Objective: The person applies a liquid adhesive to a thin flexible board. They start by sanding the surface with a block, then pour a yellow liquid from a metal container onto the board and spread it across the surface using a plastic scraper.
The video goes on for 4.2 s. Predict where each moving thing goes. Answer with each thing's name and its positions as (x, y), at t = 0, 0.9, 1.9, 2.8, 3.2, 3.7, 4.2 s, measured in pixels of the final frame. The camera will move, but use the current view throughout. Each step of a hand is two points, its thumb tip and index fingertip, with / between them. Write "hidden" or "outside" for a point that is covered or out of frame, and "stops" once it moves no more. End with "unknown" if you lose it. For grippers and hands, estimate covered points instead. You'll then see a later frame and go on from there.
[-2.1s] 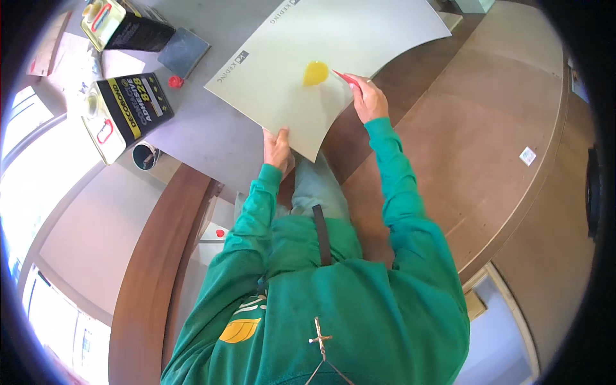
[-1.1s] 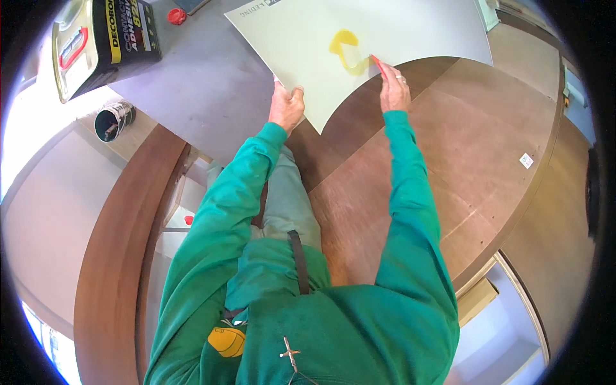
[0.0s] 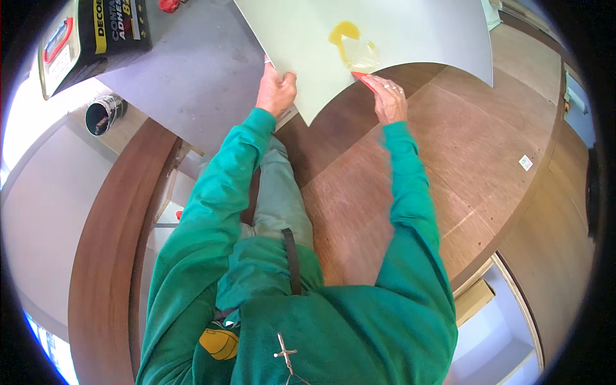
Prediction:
red plastic scraper: (366, 81) (371, 85) (347, 67) (341, 66) (328, 73) (335, 75) (329, 67)
left hand: (290, 73)/(283, 52) (280, 70)/(273, 50) (284, 72)/(276, 52) (291, 76)/(281, 60) (294, 74)/(289, 63) stops
right hand: (379, 90)/(368, 77) (382, 97)/(364, 88) (356, 76)/(338, 67) (354, 77)/(339, 62) (340, 84)/(330, 70) (348, 85)/(330, 74) (340, 74)/(320, 65)

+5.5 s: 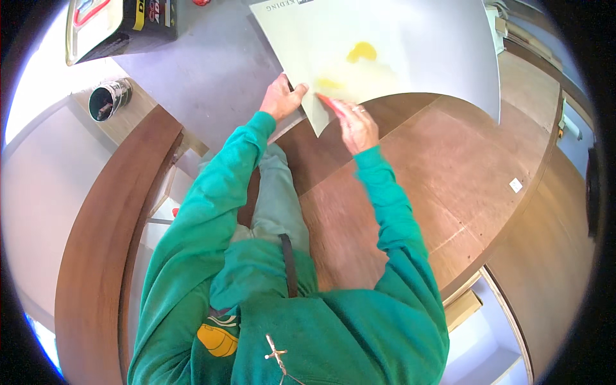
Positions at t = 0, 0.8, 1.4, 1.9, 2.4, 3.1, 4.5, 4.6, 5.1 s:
curved flexible laminate sheet: (383, 35) (376, 33) (375, 33) (375, 30) (374, 30) (377, 35) (362, 39) stops
red plastic scraper: (330, 104) (339, 87) (329, 116) (330, 107) (348, 127) (343, 78) (368, 48) (360, 49) (308, 102)
left hand: (302, 80)/(298, 74) (304, 90)/(301, 82) (304, 87)/(301, 81) (303, 86)/(302, 80) (301, 87)/(298, 79) (305, 73)/(298, 71) (275, 99)/(275, 92) (274, 99)/(274, 91) (272, 98)/(270, 89)
right hand: (342, 117)/(334, 101) (346, 98)/(342, 85) (339, 128)/(335, 114) (338, 118)/(334, 106) (354, 133)/(349, 123) (349, 87)/(346, 74) (372, 54)/(367, 41) (365, 57)/(360, 45) (318, 110)/(314, 99)

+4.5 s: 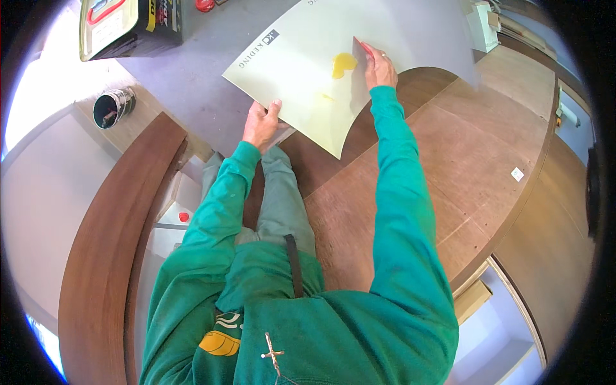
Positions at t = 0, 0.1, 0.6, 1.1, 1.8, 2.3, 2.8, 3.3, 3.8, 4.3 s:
curved flexible laminate sheet: (358, 40) (356, 39) (356, 39) (351, 38) (350, 31) (342, 41) (339, 25) (349, 30) stops
red plastic scraper: (365, 49) (357, 51) (310, 103) (341, 47) (325, 59) (332, 62) (336, 22) (312, 54) (334, 16) (336, 14)
left hand: (278, 101)/(278, 94) (277, 101)/(277, 94) (275, 100)/(272, 92) (281, 100)/(279, 91) (284, 101)/(282, 93) (283, 99)/(279, 93) (291, 109)/(286, 98) (295, 107)/(293, 101) stops
right hand: (368, 55)/(363, 42) (362, 58)/(357, 46) (320, 110)/(315, 99) (349, 50)/(344, 39) (333, 67)/(327, 55) (333, 66)/(334, 61) (338, 30)/(330, 18) (319, 60)/(311, 49) (335, 20)/(333, 11) (342, 18)/(335, 7)

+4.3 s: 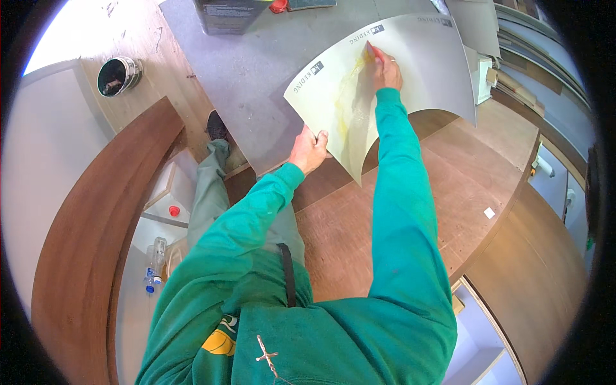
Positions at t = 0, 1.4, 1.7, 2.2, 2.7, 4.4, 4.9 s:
curved flexible laminate sheet: (382, 71) (381, 61) (382, 65) (379, 61) (376, 65) (371, 67) (370, 64)
red plastic scraper: (373, 54) (350, 73) (363, 74) (360, 83) (349, 72) (318, 91) (320, 82)
left hand: (323, 131)/(318, 125) (300, 83)/(294, 85) (300, 110)/(303, 97) (306, 116)/(308, 97) stops
right hand: (378, 59)/(375, 48) (353, 80)/(348, 67) (366, 80)/(363, 66) (362, 88)/(359, 75) (351, 77)/(347, 66) (328, 95)/(324, 85) (327, 88)/(320, 78)

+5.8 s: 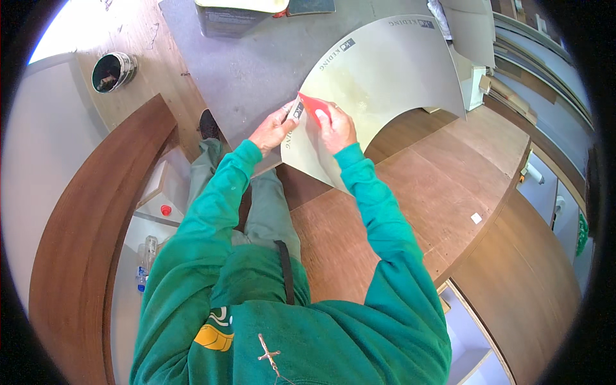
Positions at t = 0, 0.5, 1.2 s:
red plastic scraper: (314, 108) (328, 81) (329, 91)
right hand: (322, 110)/(317, 101) (332, 85)/(331, 76) (334, 97)/(330, 85)

